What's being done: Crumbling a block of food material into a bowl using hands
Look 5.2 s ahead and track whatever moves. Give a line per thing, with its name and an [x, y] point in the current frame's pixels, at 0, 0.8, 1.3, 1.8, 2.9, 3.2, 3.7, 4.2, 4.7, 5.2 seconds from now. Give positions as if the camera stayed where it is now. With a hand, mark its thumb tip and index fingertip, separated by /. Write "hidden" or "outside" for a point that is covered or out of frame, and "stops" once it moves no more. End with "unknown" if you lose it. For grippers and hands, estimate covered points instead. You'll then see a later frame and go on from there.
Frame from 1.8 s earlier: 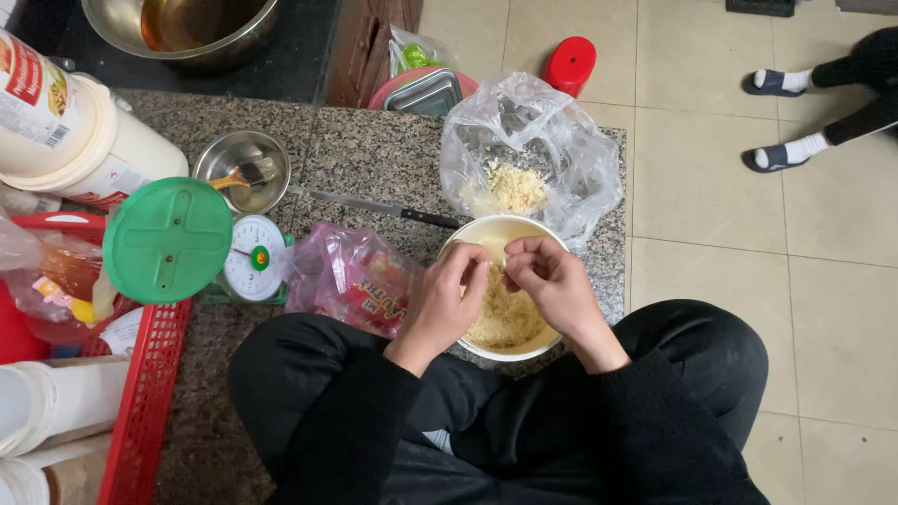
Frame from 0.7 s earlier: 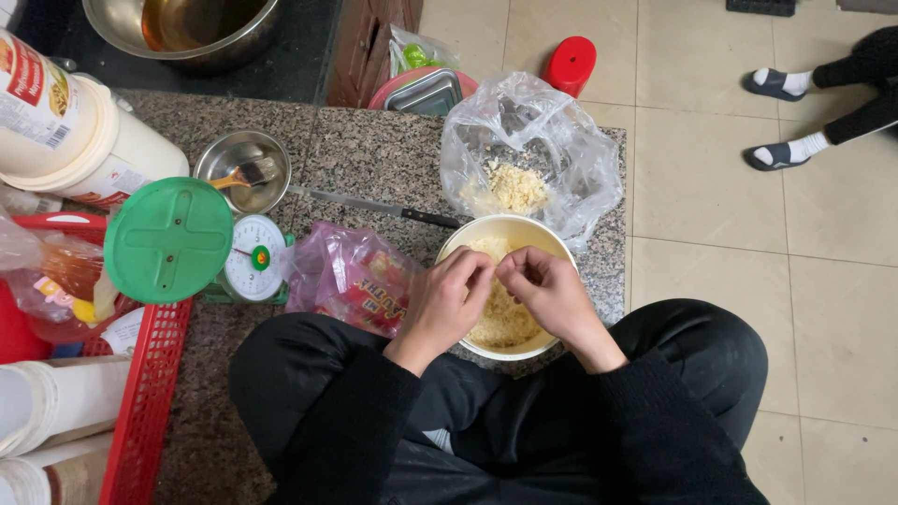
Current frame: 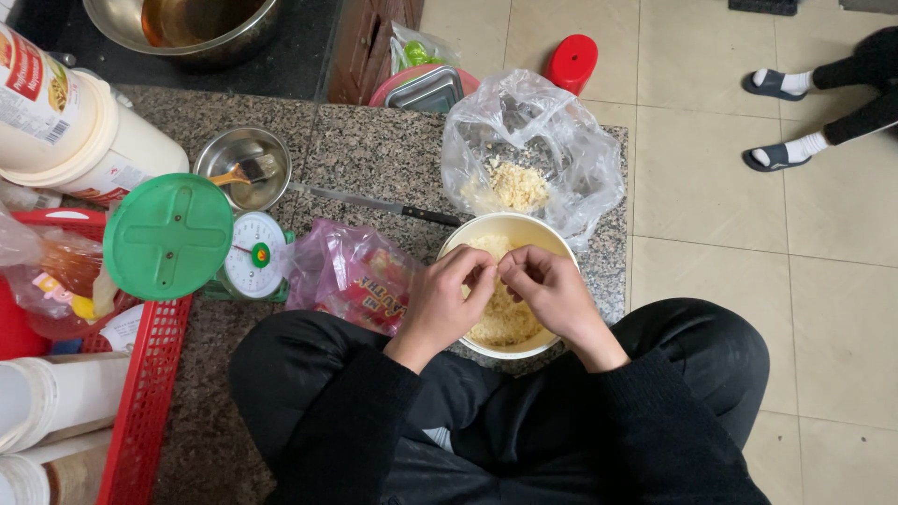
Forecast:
left hand: [491, 269]/[493, 272] [487, 266]/[487, 273] [501, 279]/[502, 270] [493, 266]/[495, 267] [486, 264]/[485, 267] [498, 274]/[501, 272] [495, 273]/[496, 276] [503, 278]/[504, 271] [507, 281]/[510, 281] [494, 266]/[495, 268]
right hand: [503, 271]/[503, 274] [511, 256]/[503, 266] [528, 253]/[502, 245] [504, 273]/[502, 255] [508, 269]/[507, 249] [506, 275]/[506, 250] [504, 279]/[503, 252] [547, 231]/[508, 233] [535, 235]/[494, 232] [502, 272]/[505, 245]

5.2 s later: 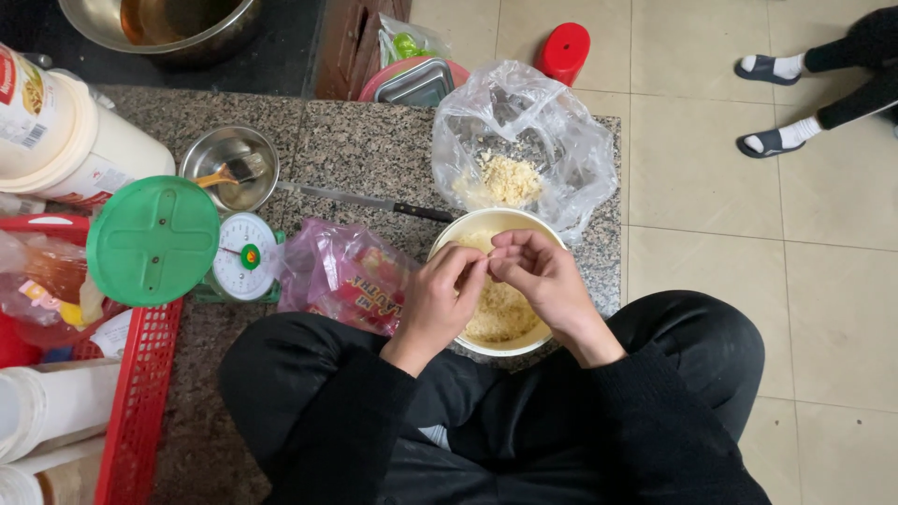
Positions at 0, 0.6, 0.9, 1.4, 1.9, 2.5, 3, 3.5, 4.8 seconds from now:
right hand: [494, 267]/[498, 239] [506, 254]/[503, 240] [502, 254]/[497, 250] [494, 257]/[492, 263] [501, 262]/[495, 264] [495, 269]/[488, 267] [498, 264]/[495, 268] [504, 259]/[498, 257] [525, 239]/[511, 236]

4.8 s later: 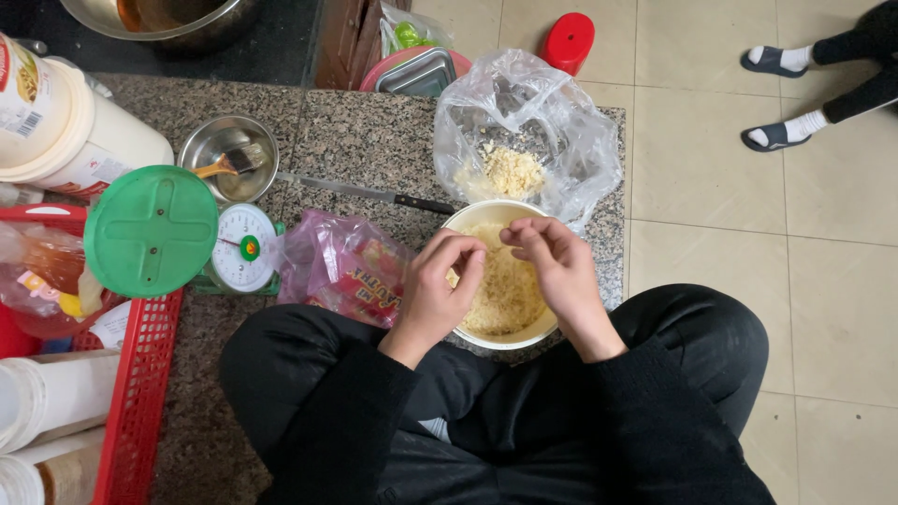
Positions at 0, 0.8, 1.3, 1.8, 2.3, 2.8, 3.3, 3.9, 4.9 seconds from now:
pale crumbly food clump: hidden hidden hidden hidden hidden hidden hidden [534, 152] [536, 199]
left hand: [480, 251]/[484, 250] [515, 284]/[503, 249] [498, 259]/[495, 250] [487, 210]/[485, 173] [486, 204]/[483, 172] [485, 203]/[486, 180] [484, 203]/[484, 183] [480, 200]/[481, 181] [485, 220]/[488, 203]
right hand: [528, 232]/[514, 228] [585, 209]/[521, 212] [600, 203]/[562, 202] [544, 137]/[544, 130] [542, 154]/[533, 144] [520, 189]/[525, 173] [537, 146]/[538, 145] [542, 137]/[541, 144] [554, 180]/[527, 182]

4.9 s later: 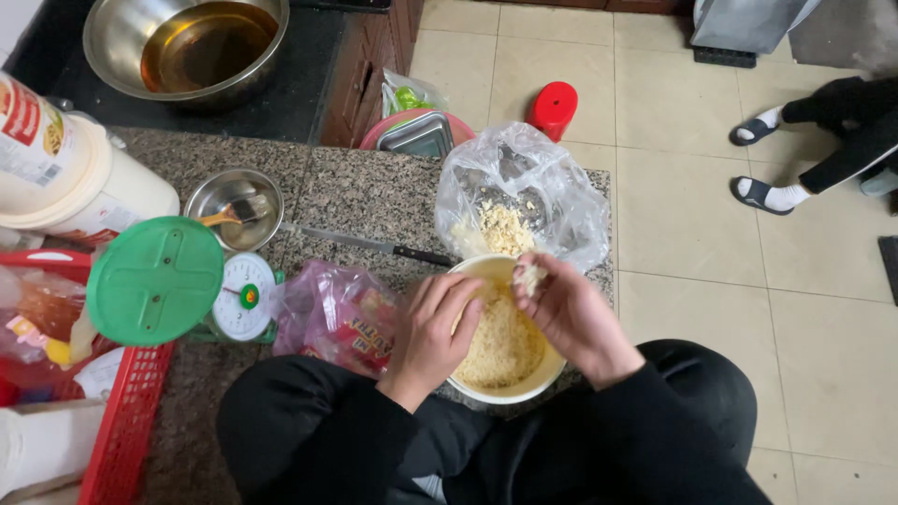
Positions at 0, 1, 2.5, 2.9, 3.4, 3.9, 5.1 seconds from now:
pale crumbly food clump: [529, 276] [495, 314] [504, 308] [505, 308] [518, 298] [512, 302] [503, 304]
left hand: [479, 299]/[483, 282] [478, 321]/[475, 322] [467, 316]/[466, 315] [479, 322]/[477, 318] stops
right hand: [546, 259]/[520, 259] [495, 310]/[487, 297] [493, 309]/[490, 296] [492, 311]/[488, 296] [506, 300]/[502, 287] [499, 305]/[497, 292] [500, 305]/[489, 290]

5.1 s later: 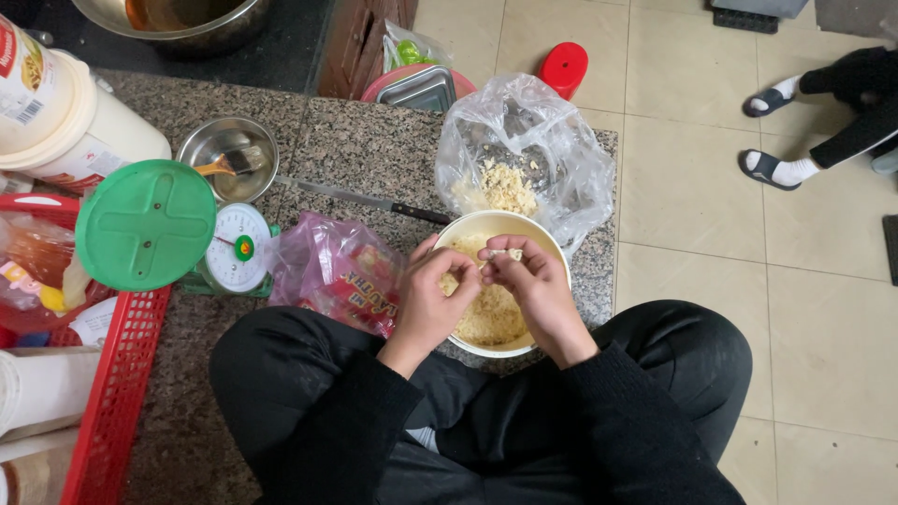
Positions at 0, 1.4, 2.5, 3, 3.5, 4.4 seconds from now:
left hand: [475, 270]/[471, 272] [468, 260]/[472, 260] [462, 255]/[464, 260] [469, 258]/[468, 257] stops
right hand: [501, 256]/[492, 242] [509, 259]/[498, 241] [505, 252]/[496, 254] [518, 247]/[495, 241] [500, 268]/[489, 243] [497, 256]/[485, 247]

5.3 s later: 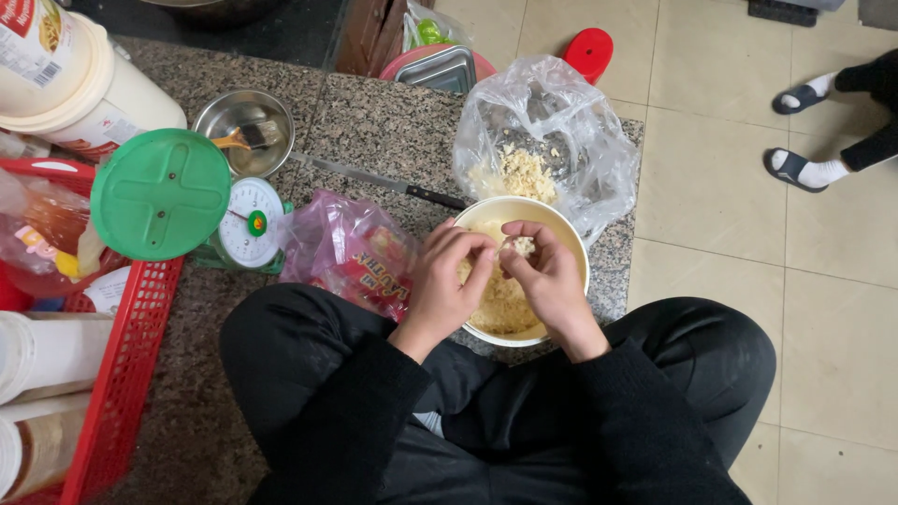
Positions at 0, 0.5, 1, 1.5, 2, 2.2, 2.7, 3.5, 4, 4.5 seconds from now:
right hand: [504, 257]/[508, 230] [508, 251]/[513, 225] [505, 251]/[511, 226] [504, 256]/[508, 230] [504, 257]/[508, 228] [502, 255]/[508, 228] [509, 250]/[514, 227] [520, 241]/[523, 225] [505, 251]/[515, 230] [501, 254]/[506, 235]

